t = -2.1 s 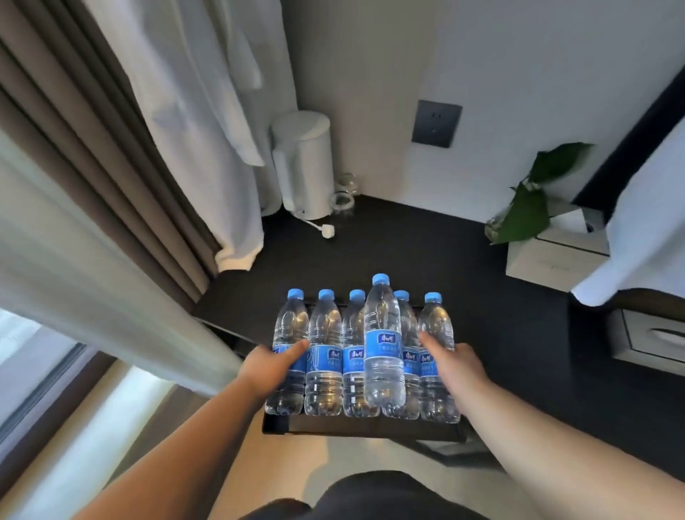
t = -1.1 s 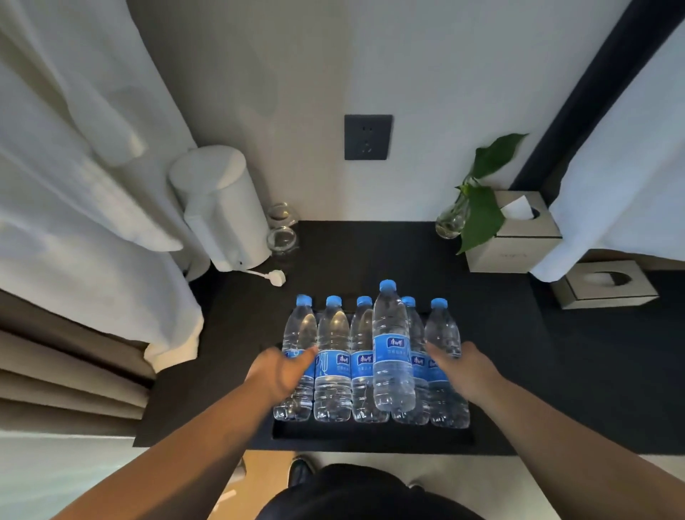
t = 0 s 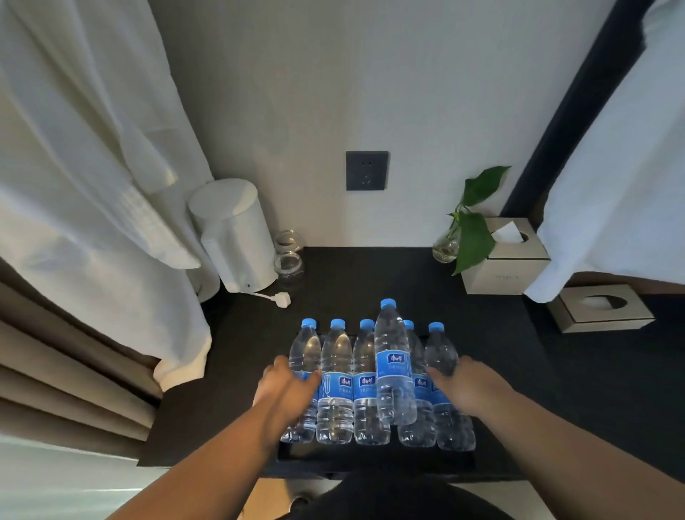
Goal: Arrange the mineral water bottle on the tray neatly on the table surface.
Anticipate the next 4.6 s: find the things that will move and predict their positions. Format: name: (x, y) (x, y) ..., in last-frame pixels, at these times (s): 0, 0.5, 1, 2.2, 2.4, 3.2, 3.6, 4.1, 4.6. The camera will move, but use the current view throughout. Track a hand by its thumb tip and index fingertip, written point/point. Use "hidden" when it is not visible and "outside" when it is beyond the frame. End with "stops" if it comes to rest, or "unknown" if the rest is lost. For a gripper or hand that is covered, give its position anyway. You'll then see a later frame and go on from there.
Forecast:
blue-capped water bottle: (303, 381) (302, 384) (305, 388) (305, 339) (304, 318) (327, 235) (327, 232) stops
blue-capped water bottle: (394, 365) (394, 365) (393, 363) (386, 355) (384, 328) (352, 236) stops
left hand: (317, 369)/(292, 369) (319, 338)/(303, 350) (319, 331)/(302, 343) (313, 288)/(312, 294) (311, 268)/(311, 274) (333, 212)/(328, 212) (335, 214)/(325, 207) (330, 311)/(320, 309) (336, 327)/(325, 346)
right hand: (428, 366)/(458, 372) (410, 332)/(420, 343) (374, 330)/(403, 333) (366, 290)/(378, 305) (368, 265)/(379, 277) (352, 214)/(359, 210) (348, 221)/(359, 213) (360, 308)/(365, 310) (350, 323)/(365, 319)

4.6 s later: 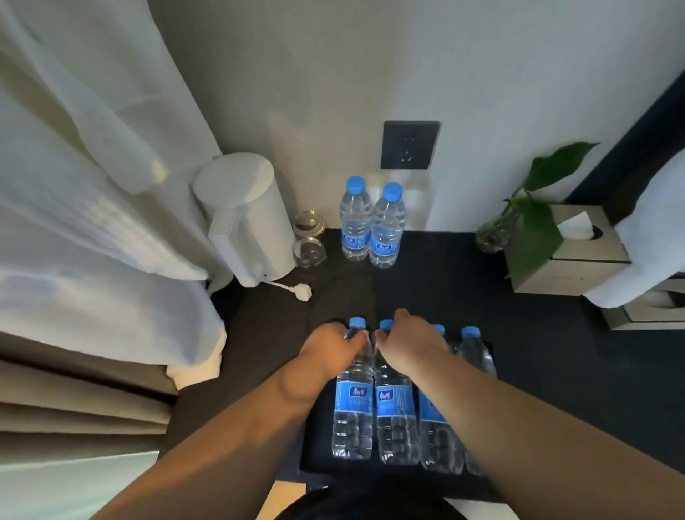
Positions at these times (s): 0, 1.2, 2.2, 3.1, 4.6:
blue-capped water bottle: (354, 392) (366, 324) (356, 246) (356, 240) (356, 240)
blue-capped water bottle: (395, 397) (407, 329) (417, 236) (417, 230) (417, 230)
blue-capped water bottle: (439, 405) (439, 405) (439, 405) (434, 401) (394, 268)
blue-capped water bottle: (477, 386) (477, 386) (477, 386) (472, 405) (432, 270)
left hand: (363, 329)/(350, 350) (375, 266)/(363, 277) (363, 220)/(352, 213) (447, 348)/(416, 364) (404, 234)/(396, 233)
right hand: (379, 325)/(396, 320) (403, 260)/(414, 264) (424, 201)/(433, 197) (454, 334)/(469, 342) (437, 230)/(453, 239)

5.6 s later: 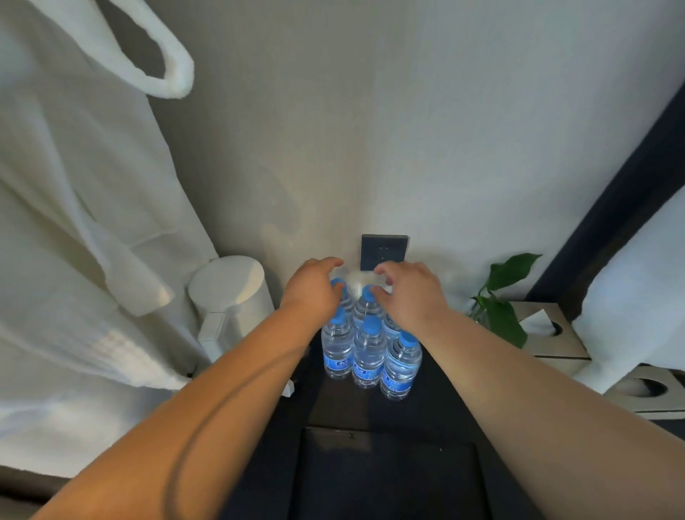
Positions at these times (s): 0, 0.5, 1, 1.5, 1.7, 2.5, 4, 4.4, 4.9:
left hand: (339, 281)/(339, 260) (341, 285)/(342, 276) (342, 283)/(344, 273) (341, 283)/(343, 277) (342, 282)/(343, 277) (343, 282)/(343, 277) (349, 284)/(347, 275) (354, 284)/(347, 268) (376, 280)/(372, 268)
right hand: (373, 284)/(377, 271) (363, 286)/(368, 277) (368, 284)/(368, 273) (367, 284)/(370, 271) (367, 284)/(370, 273) (364, 280)/(377, 274) (365, 281)/(379, 279) (372, 293)/(393, 277) (395, 293)/(402, 285)

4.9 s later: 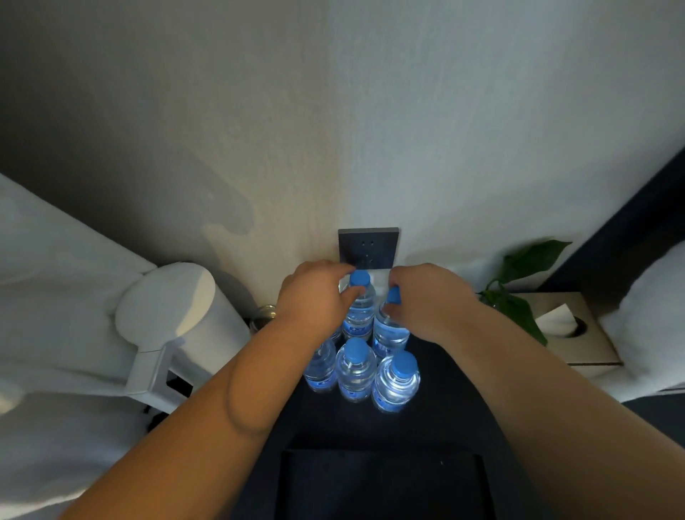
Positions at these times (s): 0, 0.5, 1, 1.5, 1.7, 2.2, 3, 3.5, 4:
blue-capped water bottle: (321, 365) (321, 365) (321, 365) (321, 365) (321, 365) (321, 365) (319, 360) (318, 359) (319, 350)
blue-capped water bottle: (392, 326) (392, 308) (392, 307) (391, 306) (391, 306) (391, 310) (396, 301) stops
blue-capped water bottle: (356, 371) (356, 371) (356, 371) (356, 371) (356, 371) (356, 371) (353, 370) (354, 365) (352, 358)
left hand: (360, 284)/(355, 266) (363, 280)/(355, 269) (362, 280)/(352, 265) (362, 279)/(352, 266) (363, 278)/(350, 263) (359, 271)/(351, 269) (317, 348)/(314, 335) (312, 342)/(313, 332) (311, 329)/(313, 319)
right hand: (385, 300)/(393, 287) (402, 284)/(400, 273) (384, 283)/(406, 273) (385, 273)/(403, 267) (385, 273)/(403, 270) (392, 281)/(414, 276) (347, 346)/(358, 331) (354, 338)/(356, 325) (356, 331)/(347, 313)

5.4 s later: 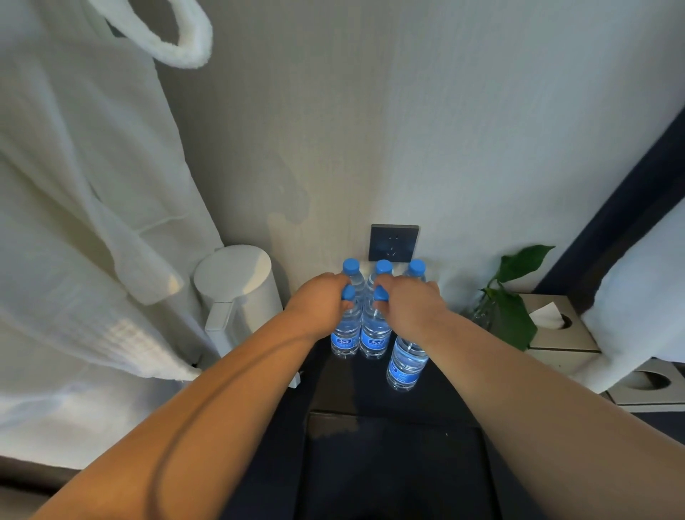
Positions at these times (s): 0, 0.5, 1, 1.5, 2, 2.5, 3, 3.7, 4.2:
blue-capped water bottle: (347, 325) (347, 327) (352, 344) stops
blue-capped water bottle: (407, 360) (407, 360) (411, 351) (406, 331) stops
left hand: (349, 299)/(346, 296) (357, 301)/(351, 284) (378, 312)/(380, 282) (376, 316)/(379, 283) (372, 315)/(378, 283) (369, 314)/(378, 283) (379, 297)/(379, 283) (380, 298)/(379, 285) (379, 303)/(370, 276)
right hand: (379, 295)/(378, 284) (391, 319)/(409, 306) (411, 321)/(420, 313) (404, 303)/(413, 283) (410, 302)/(419, 289) (410, 298)/(420, 283) (412, 298)/(419, 287) (414, 299)/(418, 288) (417, 320)/(429, 301)

